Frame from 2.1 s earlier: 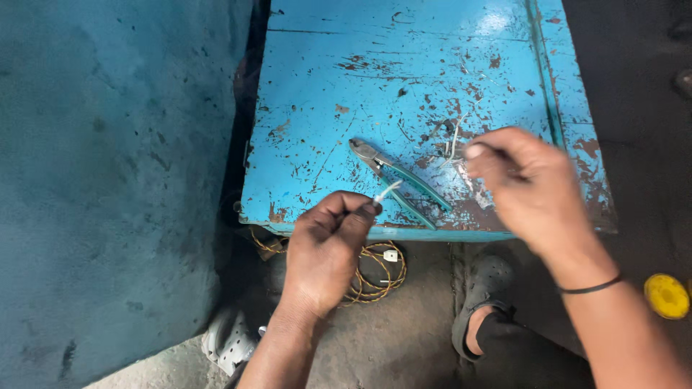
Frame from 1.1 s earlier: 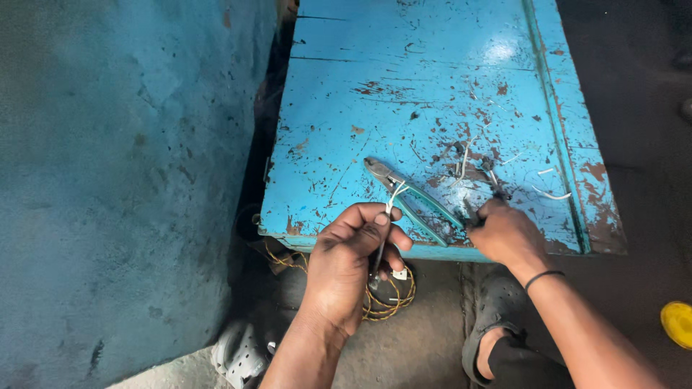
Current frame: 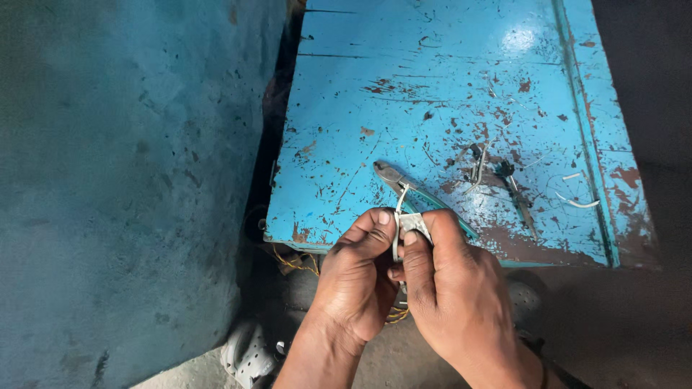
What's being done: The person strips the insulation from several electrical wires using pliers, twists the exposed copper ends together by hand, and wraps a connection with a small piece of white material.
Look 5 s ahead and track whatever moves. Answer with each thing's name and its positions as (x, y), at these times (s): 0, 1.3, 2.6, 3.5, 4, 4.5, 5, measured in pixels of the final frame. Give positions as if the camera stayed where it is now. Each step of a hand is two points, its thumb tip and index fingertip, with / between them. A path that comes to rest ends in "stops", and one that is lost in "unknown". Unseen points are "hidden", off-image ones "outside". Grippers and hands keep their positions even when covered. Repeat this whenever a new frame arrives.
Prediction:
short white cable: (397, 227) (392, 212) (398, 234) (390, 229) (373, 222) (374, 225) (403, 242)
flat metal blade: (412, 227) (403, 233) (407, 234) (397, 234) (397, 247) (468, 216) (442, 208)
left hand: (386, 214)/(395, 223) (383, 216)/(394, 223) (389, 219)/(399, 222) (382, 216)/(387, 222) (360, 200)/(374, 207) (363, 200)/(378, 206) (401, 214)/(405, 225)
right hand: (408, 238)/(415, 228) (396, 246)/(416, 240) (409, 250)/(423, 242) (396, 256)/(411, 239) (399, 261)/(411, 242) (475, 205)/(457, 205) (419, 231)/(415, 221)

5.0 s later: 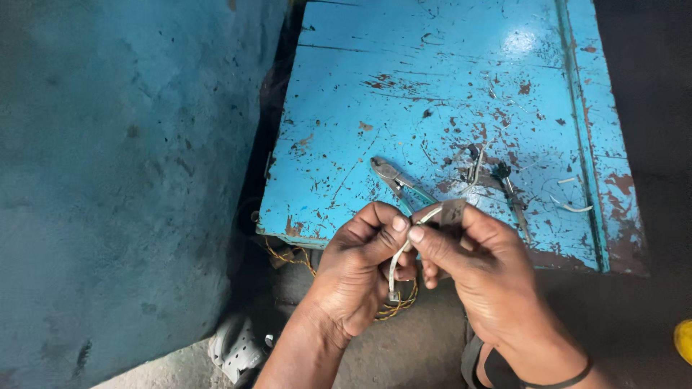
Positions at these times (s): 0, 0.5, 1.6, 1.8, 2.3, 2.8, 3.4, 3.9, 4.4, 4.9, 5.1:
short white cable: (403, 246) (413, 211) (341, 221) (343, 222) (346, 225) (349, 228) stops
flat metal blade: (451, 216) (468, 223) hidden hidden (347, 215) (349, 217) (344, 218) stops
left hand: (402, 218)/(406, 229) (402, 226)/(413, 229) (326, 225)/(325, 223) (329, 227)/(326, 225) (339, 229)/(333, 227) (341, 233)/(332, 229) (343, 233)/(333, 230) (343, 233)/(334, 228) stops
right hand: (420, 236)/(416, 225) (458, 216)/(445, 206) (380, 224)/(372, 215) (370, 218)/(363, 209) (360, 220)/(362, 213) (360, 223)/(362, 215) (358, 224)/(360, 217) (361, 229)/(360, 221) (364, 231)/(359, 221) stops

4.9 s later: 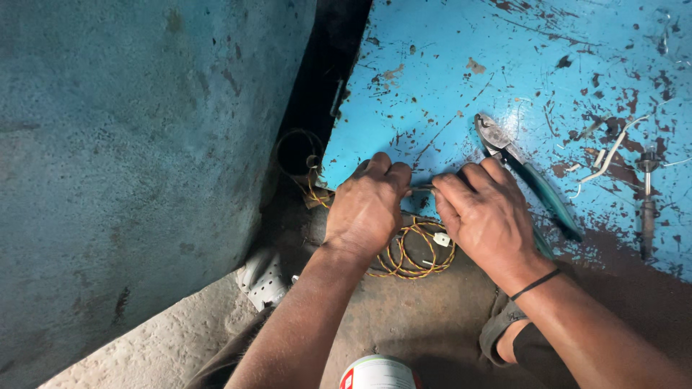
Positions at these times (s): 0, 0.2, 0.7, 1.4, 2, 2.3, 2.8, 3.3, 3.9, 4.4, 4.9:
short white cable: (417, 189) (418, 190) (417, 189) (366, 166) (484, 151) (527, 180) (577, 217) (579, 223) (565, 215) (522, 219) (498, 253)
flat metal blade: (426, 187) (426, 187) (426, 187) (446, 180) (471, 166) (490, 157) stops
left hand: (406, 193)/(401, 183) (406, 193)/(401, 183) (404, 191)/(401, 183) (339, 181)/(343, 172) (447, 165)/(447, 161) (495, 193)/(489, 188) (552, 236)/(544, 236) (551, 241)/(543, 245) (555, 236)/(547, 219) (522, 224)/(521, 215) (501, 227)/(505, 226)
right hand: (439, 196)/(438, 186) (440, 196)/(440, 185) (441, 198)/(440, 186) (455, 189)/(456, 180) (480, 185)/(480, 153) (542, 187)/(521, 152) (640, 216)/(580, 196) (621, 238)/(582, 222) (559, 232)/(554, 212) (520, 231)/(515, 213) (513, 228)/(503, 222)

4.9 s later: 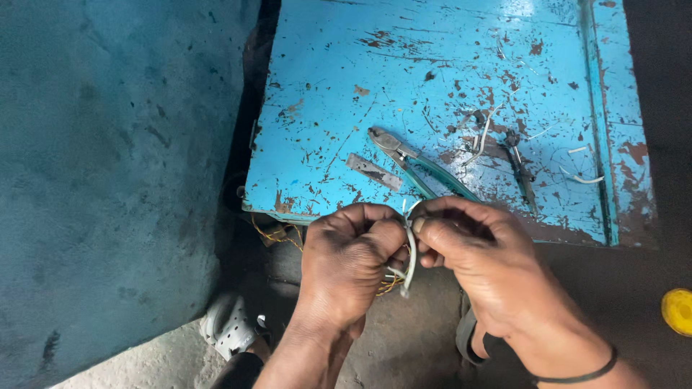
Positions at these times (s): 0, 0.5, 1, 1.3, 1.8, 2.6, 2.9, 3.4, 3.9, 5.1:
short white cable: (411, 249) (402, 213) (406, 210) (408, 208) (410, 210) (405, 215) (409, 217) (405, 221) (403, 219) (399, 214)
right hand: (420, 224)/(414, 222) (409, 228)/(404, 218) (412, 229)/(410, 217) (413, 232)/(407, 220) (418, 224)/(417, 215) (415, 232)/(416, 219) (420, 224)/(420, 213) (415, 230)/(420, 212) (416, 226)/(419, 209) (411, 224)/(414, 209)

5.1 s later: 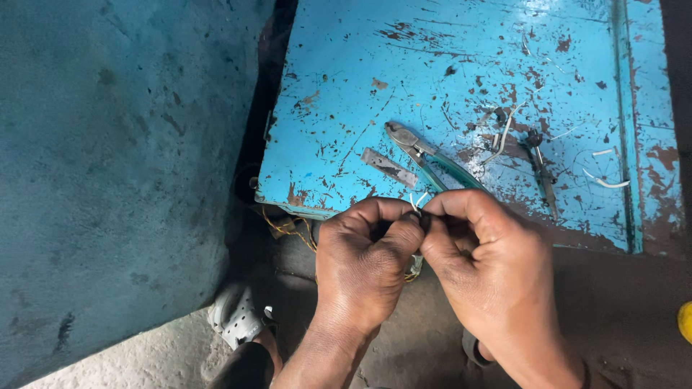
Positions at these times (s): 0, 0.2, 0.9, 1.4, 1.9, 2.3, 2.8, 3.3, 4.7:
short white cable: (417, 214) (418, 215) (423, 217) (424, 236) (437, 206) (428, 217) (438, 203) (422, 205) (417, 241)
left hand: (418, 219)/(419, 220) (417, 217)/(418, 218) (414, 226)/(417, 223) (418, 222)/(420, 226) (436, 220)/(432, 224) (425, 211)/(438, 225) (431, 217)/(428, 223) (412, 206)/(415, 206) (412, 266)/(404, 265)
right hand: (429, 225)/(433, 209) (433, 228)/(433, 213) (428, 225)/(431, 215) (433, 227)/(424, 222) (453, 207)/(447, 204) (450, 209)/(456, 232) (455, 203)/(451, 179) (430, 225)/(429, 209) (433, 271)/(427, 240)

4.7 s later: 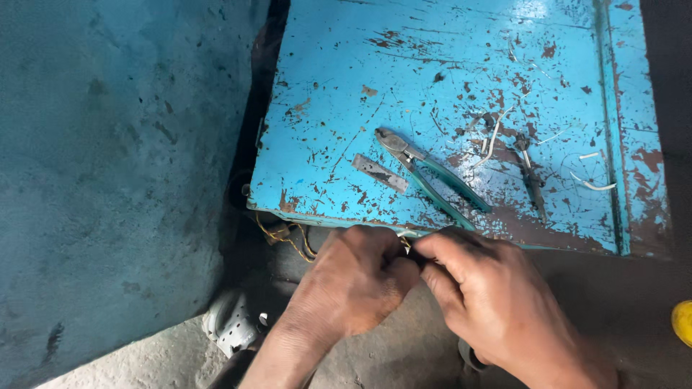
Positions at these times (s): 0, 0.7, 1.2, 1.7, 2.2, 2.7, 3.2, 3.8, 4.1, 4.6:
short white cable: (407, 242) (433, 251) (434, 255) (452, 280) (434, 244) (434, 240) (455, 231) (465, 255) (446, 254) hidden
left hand: (403, 267)/(395, 266) (426, 249)/(429, 266) (441, 269)/(434, 279) (437, 276)/(438, 293) (417, 235)/(418, 259) (416, 228)/(424, 258) (433, 210)/(420, 257) (455, 257)/(451, 292) (436, 234)/(432, 267) (454, 275)/(448, 309)
right hand: (423, 271)/(416, 240) (448, 256)/(448, 272) (453, 268)/(453, 275) (464, 275)/(467, 300) (452, 237)/(455, 249) (454, 235)/(452, 243) (475, 230)/(461, 242) (485, 243)/(462, 241) (463, 247)/(472, 279) (473, 264)/(453, 271)

